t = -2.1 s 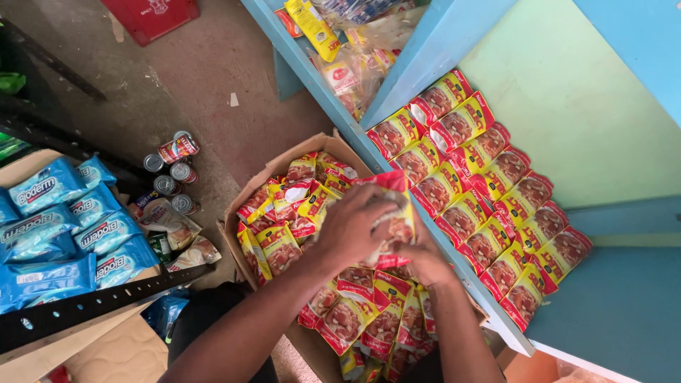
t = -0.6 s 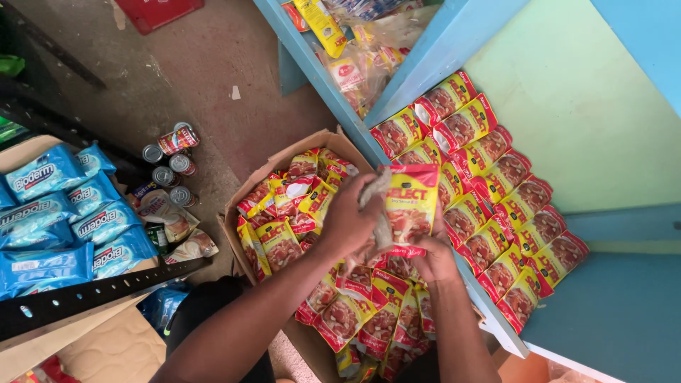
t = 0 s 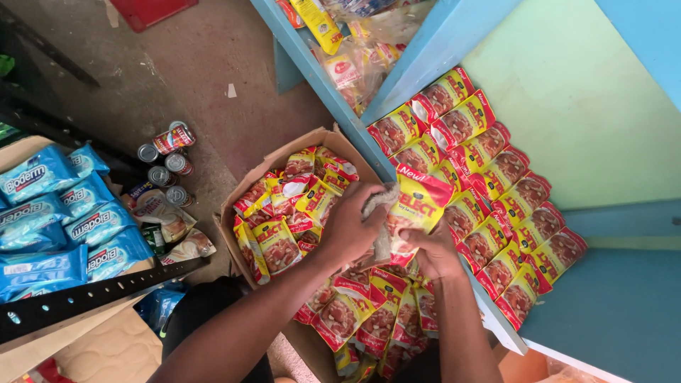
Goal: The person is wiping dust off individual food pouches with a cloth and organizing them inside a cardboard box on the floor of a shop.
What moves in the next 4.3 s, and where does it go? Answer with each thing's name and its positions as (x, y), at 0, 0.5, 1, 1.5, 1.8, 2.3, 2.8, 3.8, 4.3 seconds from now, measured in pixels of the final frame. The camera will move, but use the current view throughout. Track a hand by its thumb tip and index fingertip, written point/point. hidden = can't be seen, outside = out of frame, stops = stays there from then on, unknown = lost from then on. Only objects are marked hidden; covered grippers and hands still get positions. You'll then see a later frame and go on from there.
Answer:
yellow and red food pouch: (413, 216) (414, 219) (415, 220) (402, 223) (407, 224) (411, 223) (401, 230) (405, 228) (454, 213)
grey-beige wiping cloth: (379, 218) (386, 226) (388, 229) (380, 227) (380, 224) (381, 222) (382, 215) (378, 222) (383, 245)
left hand: (384, 206)/(384, 190) (393, 217)/(398, 203) (390, 220)/(398, 208) (384, 220)/(387, 207) (383, 213)/(391, 197) (383, 216)/(387, 201) (381, 215)/(389, 198) (382, 215)/(391, 194) (391, 232)/(400, 218)
right hand: (401, 236)/(410, 205) (397, 230)/(407, 206) (399, 230)/(408, 206) (395, 236)/(402, 209) (399, 237)/(409, 207) (406, 235)/(414, 205) (396, 240)/(401, 208) (401, 237)/(406, 207) (462, 221)/(465, 201)

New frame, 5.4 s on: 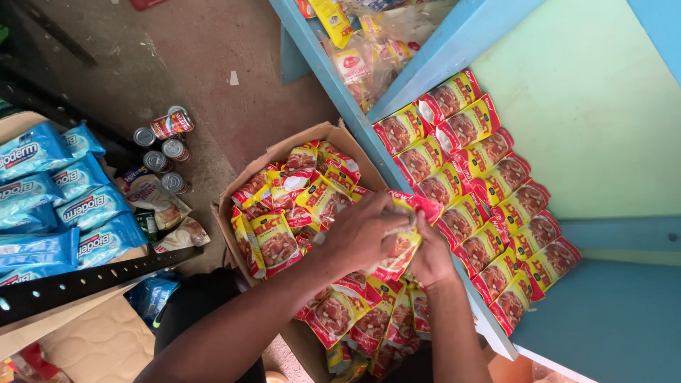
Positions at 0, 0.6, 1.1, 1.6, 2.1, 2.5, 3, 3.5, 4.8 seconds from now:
yellow and red food pouch: (402, 238) (398, 220) (456, 217) (446, 212) (448, 212) (448, 216) (434, 225) (418, 212) (392, 238)
grey-beige wiping cloth: (398, 227) (393, 247) (399, 224) (394, 223) (395, 231) (394, 232) (385, 248) (393, 248) (384, 211)
left hand: (392, 232)/(406, 224) (395, 241)/(411, 235) (391, 237)/(403, 227) (394, 225)/(408, 213) (397, 227)/(405, 214) (400, 220)/(404, 205) (410, 238)/(409, 219) (402, 239)/(412, 227) (385, 198)/(392, 190)
right hand: (424, 214)/(400, 212) (420, 212)/(398, 217) (494, 217)/(474, 201) (483, 216)/(459, 198) (486, 216)/(465, 194) (489, 215)/(464, 196) (475, 217)/(455, 199) (452, 202)/(420, 184) (426, 209)/(380, 211)

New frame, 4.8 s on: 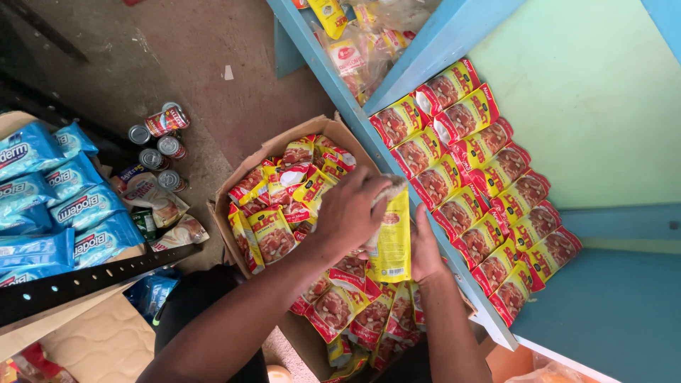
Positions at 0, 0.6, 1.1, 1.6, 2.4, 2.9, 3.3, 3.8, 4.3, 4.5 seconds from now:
yellow and red food pouch: (390, 234) (394, 226) (396, 241) (402, 231) (404, 229) (433, 217) (439, 216) (405, 227) (409, 222) (397, 232)
grey-beige wiping cloth: (381, 207) (401, 229) (391, 213) (387, 208) (385, 197) (393, 236) (391, 254) (393, 199) (417, 238) (396, 207)
left hand: (382, 194)/(389, 186) (399, 227)/(407, 222) (388, 209)/(398, 198) (391, 201)/(402, 190) (381, 200)/(390, 184) (400, 226)/(411, 211) (405, 243)/(418, 233) (386, 206)/(398, 194) (406, 243)/(425, 238) (393, 210)/(402, 201)
right hand: (424, 204)/(378, 207) (431, 208)/(386, 211) (400, 232)/(383, 225) (413, 234)/(395, 221) (413, 235)/(397, 215) (451, 221)/(433, 193) (477, 214)/(437, 185) (445, 220)/(409, 208) (439, 210)/(409, 199) (430, 214)/(396, 209)

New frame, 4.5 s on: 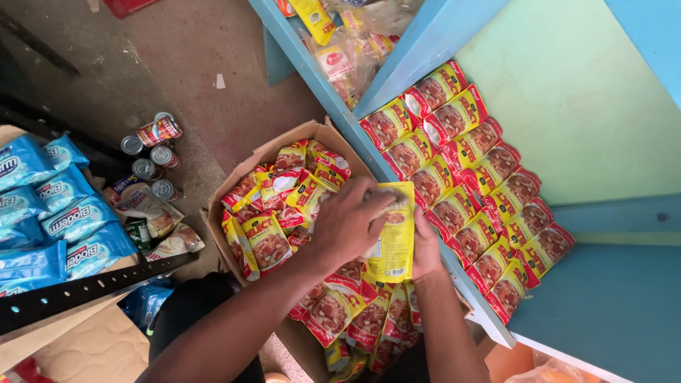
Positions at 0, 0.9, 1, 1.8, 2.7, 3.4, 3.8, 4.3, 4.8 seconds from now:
yellow and red food pouch: (390, 232) (428, 215) (436, 210) (441, 209) (436, 214) (433, 214) (441, 212) (475, 212) (458, 219)
grey-beige wiping cloth: (385, 207) (392, 233) (387, 248) (400, 254) (386, 268) (339, 240) (382, 267) (396, 260) (390, 261)
left hand: (383, 210)/(391, 200) (391, 233)/(405, 220) (395, 243)/(408, 230) (405, 249)/(419, 235) (399, 240)/(402, 226) (384, 233)/(394, 218) (397, 245)/(402, 228) (418, 236)/(426, 217) (411, 234)/(409, 220)
right hand: (422, 213)/(388, 210) (466, 203)/(423, 183) (473, 201)/(434, 181) (469, 211)/(451, 188) (468, 212)/(452, 193) (447, 212)/(440, 192) (469, 217)/(458, 190) (502, 210)/(470, 180) (495, 211)/(463, 200)

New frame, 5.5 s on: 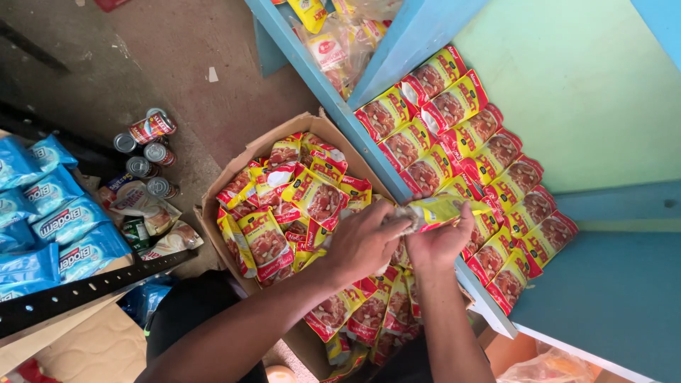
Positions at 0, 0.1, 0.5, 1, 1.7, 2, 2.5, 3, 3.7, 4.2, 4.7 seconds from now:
yellow and red food pouch: (441, 211) (440, 210) (431, 208) (437, 202) (445, 207) (444, 207) (441, 202) (452, 196) (400, 202) (406, 195) (390, 195)
grey-beige wiping cloth: (398, 229) (399, 226) (399, 223) (388, 222) (391, 223) (397, 224) (398, 235) (311, 212) (320, 203) stops
left hand: (395, 229)/(413, 219) (398, 229)/(416, 219) (404, 229)/(417, 222) (397, 231)/(417, 226) (390, 231)/(405, 223) (394, 231)/(407, 220) (394, 234)/(413, 222) (364, 219)/(374, 206) (381, 217)/(387, 182) (399, 222)/(393, 199) (396, 216)/(377, 192)
right hand: (468, 202)/(443, 193) (471, 202)/(446, 193) (456, 199)/(426, 195) (449, 199)/(427, 193) (462, 198)/(443, 192) (460, 200)/(439, 191) (440, 209)/(425, 183) (456, 205)/(445, 174) (423, 199)/(413, 184) (432, 189)/(424, 186) (391, 201)/(403, 183)

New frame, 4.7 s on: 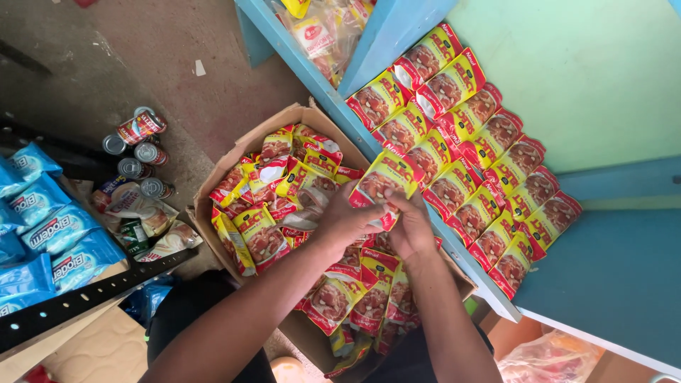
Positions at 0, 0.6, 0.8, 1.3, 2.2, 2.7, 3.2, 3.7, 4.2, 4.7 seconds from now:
yellow and red food pouch: (385, 188) (374, 216) (378, 205) (395, 184) (415, 174) (365, 210) (419, 172) (487, 120) (479, 122) (472, 115)
left hand: (390, 211)/(371, 186) (378, 191)/(364, 170) (366, 177)/(361, 172) (364, 189)/(362, 189) (365, 179)/(371, 180) (375, 180)/(375, 181) (361, 170)/(365, 165) (356, 168)/(362, 162) (354, 167)/(359, 159) (363, 173)/(368, 168)
right hand: (387, 194)/(398, 175) (378, 240)/(377, 181) (392, 219)/(392, 168) (428, 181)/(432, 172) (445, 185)/(448, 172) (359, 244)/(354, 213) (421, 179)/(427, 169) (487, 118)/(487, 122) (465, 128)/(493, 127) (457, 120)/(479, 109)

